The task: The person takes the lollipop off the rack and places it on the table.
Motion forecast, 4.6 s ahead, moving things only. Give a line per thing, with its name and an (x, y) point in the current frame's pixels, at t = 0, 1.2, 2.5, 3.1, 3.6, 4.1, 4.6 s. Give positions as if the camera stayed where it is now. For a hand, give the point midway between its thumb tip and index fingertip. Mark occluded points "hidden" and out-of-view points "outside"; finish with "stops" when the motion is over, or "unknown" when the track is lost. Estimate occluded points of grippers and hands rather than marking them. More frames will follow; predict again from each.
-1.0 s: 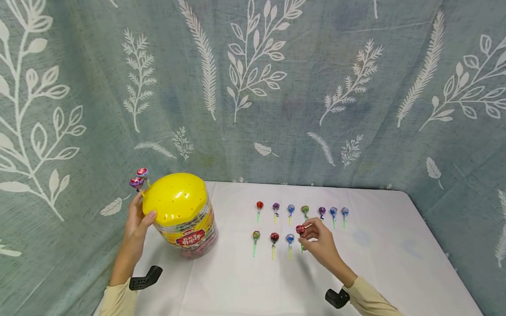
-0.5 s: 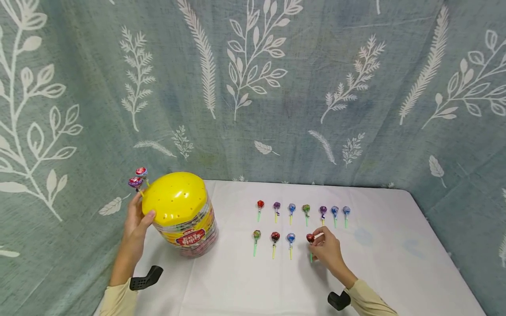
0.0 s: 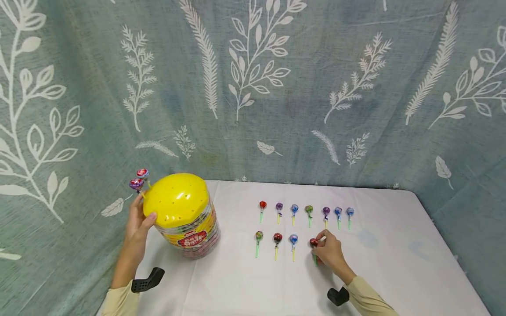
blue lollipop with yellow stick: (142, 174) (142, 174) (142, 174) (142, 174) (142, 174) (141, 175) (145, 159)
right hand: (305, 245) (288, 216) (210, 176) (174, 169) (143, 170) (133, 175) (139, 161)

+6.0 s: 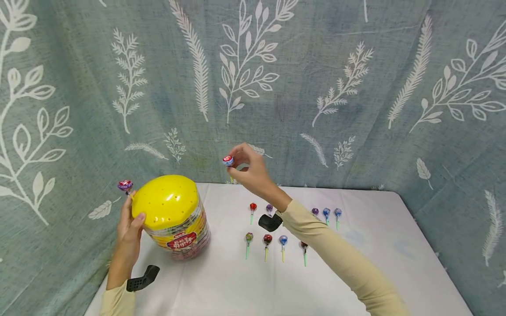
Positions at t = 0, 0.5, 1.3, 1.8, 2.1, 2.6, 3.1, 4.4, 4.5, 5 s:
blue lollipop with yellow stick: (229, 161) (247, 167) (268, 177) (282, 186) (289, 193) (301, 207) (312, 217) (318, 245) stops
right hand: (220, 163) (238, 168) (259, 179) (272, 188) (279, 195) (292, 208) (301, 218) (310, 245) (309, 245) (308, 233)

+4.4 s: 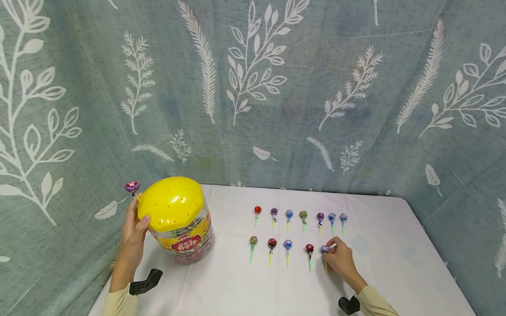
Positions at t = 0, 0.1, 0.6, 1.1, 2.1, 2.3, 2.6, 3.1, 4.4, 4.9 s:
right hand: (315, 250) (315, 250) (314, 237) (295, 220) (237, 192) (225, 187) (206, 183) (173, 181) (126, 189) (125, 181)

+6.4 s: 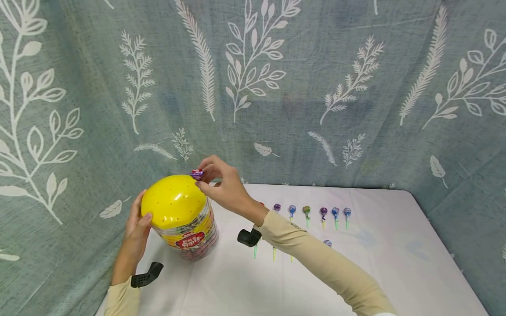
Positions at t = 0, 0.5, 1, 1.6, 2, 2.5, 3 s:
purple lollipop with yellow stick: (197, 175) (221, 179) (239, 190) (272, 196) (289, 200) (307, 208) (327, 223)
right hand: (190, 176) (213, 181) (231, 193) (263, 198) (280, 202) (297, 210) (315, 224)

